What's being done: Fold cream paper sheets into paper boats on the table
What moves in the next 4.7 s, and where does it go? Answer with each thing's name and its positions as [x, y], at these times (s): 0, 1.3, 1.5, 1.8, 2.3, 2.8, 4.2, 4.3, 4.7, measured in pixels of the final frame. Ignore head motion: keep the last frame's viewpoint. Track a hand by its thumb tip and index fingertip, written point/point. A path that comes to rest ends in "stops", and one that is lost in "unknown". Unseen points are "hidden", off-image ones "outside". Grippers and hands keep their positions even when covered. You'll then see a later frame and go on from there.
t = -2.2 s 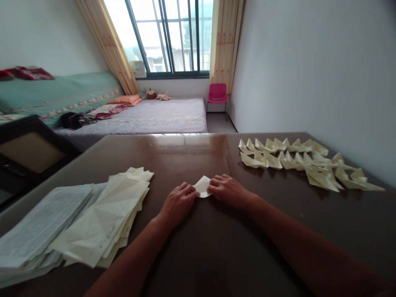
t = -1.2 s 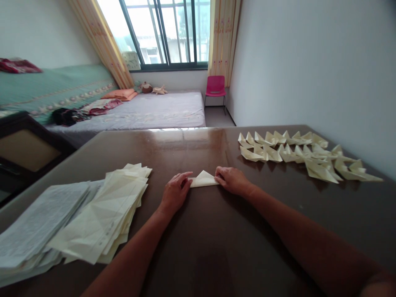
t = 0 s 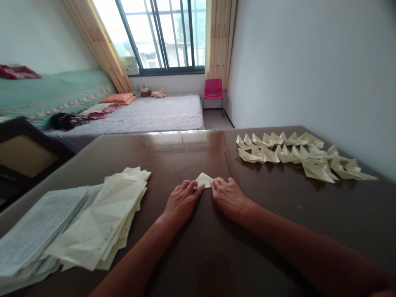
left hand: [196, 196]/[206, 186] [200, 198]/[201, 198] [200, 198]/[202, 197] [201, 196]/[207, 190] [202, 193]/[205, 183] [195, 189]/[199, 177] [197, 190]/[200, 178] [199, 192]/[204, 183] [206, 199]/[210, 192]
right hand: [215, 192]/[212, 190] [213, 196]/[209, 177] [212, 195]/[210, 183] [212, 189]/[211, 185] [209, 185]/[210, 188] [209, 185]/[209, 184] [210, 186]/[209, 187] [211, 184]/[210, 186] [214, 184]/[212, 179]

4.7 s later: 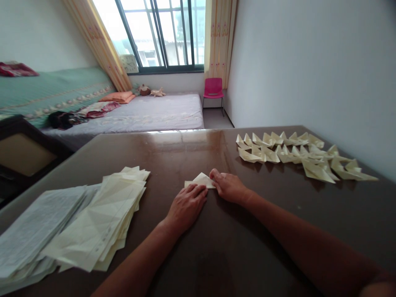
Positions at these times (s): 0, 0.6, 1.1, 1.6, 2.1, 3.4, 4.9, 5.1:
left hand: [206, 199]/[210, 192] [192, 189]/[194, 178] [191, 188]/[198, 181] [189, 186]/[189, 183] [191, 192]/[188, 192] [191, 188]/[189, 193] [192, 184]/[192, 183] [191, 184]/[190, 186]
right hand: [214, 184]/[212, 179] [209, 185]/[204, 173] [207, 188]/[207, 179] [208, 188]/[210, 186] [207, 187]/[210, 186] stops

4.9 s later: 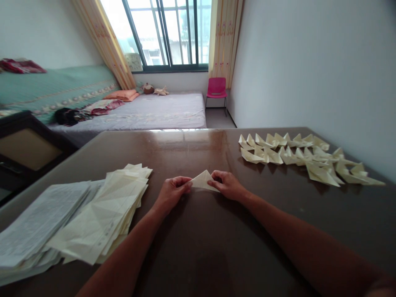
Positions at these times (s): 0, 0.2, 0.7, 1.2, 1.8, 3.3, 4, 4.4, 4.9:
folded cream paper: [204, 181] [203, 182] [202, 182] [203, 180] [202, 183] [201, 192] [205, 193] [208, 193] [203, 191]
left hand: [194, 183]/[194, 182] [193, 183]/[192, 185] [192, 184]/[193, 183] [191, 180]/[193, 174] [198, 186]/[200, 175] [193, 190]/[195, 186] [196, 195]/[200, 192] [199, 196]/[203, 194] [193, 196]/[198, 195]
right hand: [209, 182]/[213, 185] [208, 183]/[212, 186] [211, 186]/[207, 179] [211, 186]/[208, 174] [202, 191]/[200, 179] [210, 188]/[203, 184] [211, 191]/[205, 182] [208, 190]/[205, 183] [214, 188]/[208, 190]

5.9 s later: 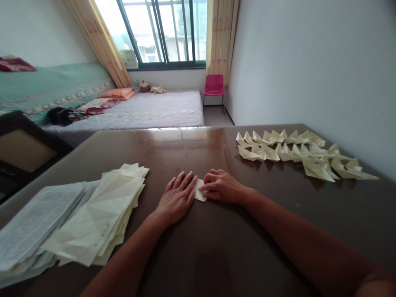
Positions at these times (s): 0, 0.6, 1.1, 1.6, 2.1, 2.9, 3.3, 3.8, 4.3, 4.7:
left hand: [194, 193]/[198, 179] [192, 189]/[199, 183] [193, 192]/[200, 186] [189, 190]/[199, 182] [189, 191]/[199, 182] [200, 199]/[200, 187] [195, 193]/[196, 195] [193, 190]/[197, 182] [192, 197]/[198, 189] [190, 203]/[192, 202]
right hand: [205, 197]/[200, 193] [203, 198]/[197, 194] [205, 201]/[199, 201] [206, 186]/[206, 181] [206, 195]/[199, 187] [211, 182]/[205, 185] [207, 188]/[206, 189] [201, 181]/[206, 180] [205, 189]/[201, 188] [213, 188]/[210, 187]

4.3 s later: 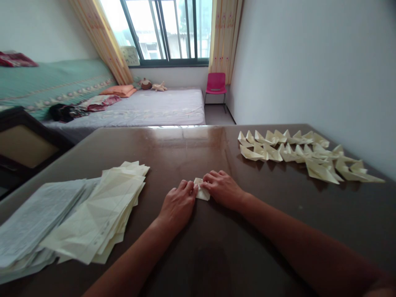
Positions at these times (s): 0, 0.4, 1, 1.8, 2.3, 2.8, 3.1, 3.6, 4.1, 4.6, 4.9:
folded cream paper: [202, 190] [201, 189] [202, 194] [199, 179] [200, 184] [201, 181] stops
left hand: [193, 197]/[199, 188] [191, 203]/[192, 202] [192, 197]/[193, 198] [195, 182]/[194, 183] [197, 191]/[199, 190] [193, 184]/[196, 179] [193, 184]/[198, 175] [194, 191]/[202, 181] [189, 195]/[196, 188] [195, 188]/[198, 178] [195, 184]/[196, 170]
right hand: [206, 189]/[202, 187] [214, 188]/[211, 186] [206, 192]/[209, 186] [202, 184]/[204, 176] [205, 188]/[205, 187] [207, 179]/[206, 180] [207, 180]/[206, 178] [208, 187]/[205, 185] [216, 191]/[214, 193] [203, 188]/[198, 174] [205, 179]/[203, 176]

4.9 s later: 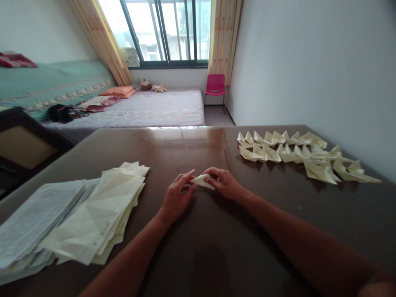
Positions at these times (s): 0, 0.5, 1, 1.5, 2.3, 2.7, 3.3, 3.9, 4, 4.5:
folded cream paper: [202, 181] [200, 184] [201, 184] [201, 185] [200, 190] [201, 190] [202, 190] [199, 190] stops
left hand: [195, 185]/[195, 171] [199, 187]/[198, 173] [198, 187]/[201, 172] [201, 192]/[203, 171] [193, 192]/[196, 192] [200, 194]/[197, 196] [203, 197]/[198, 195] [201, 200]/[197, 195] [201, 200]/[198, 195] [200, 200]/[197, 180]
right hand: [205, 179]/[203, 177] [203, 180]/[199, 178] [199, 190]/[194, 179] [202, 186]/[195, 181] [207, 191]/[202, 191] [204, 192]/[204, 191] [201, 183]/[202, 184] [201, 190]/[203, 193] [201, 190]/[202, 193] [202, 195]/[199, 184]

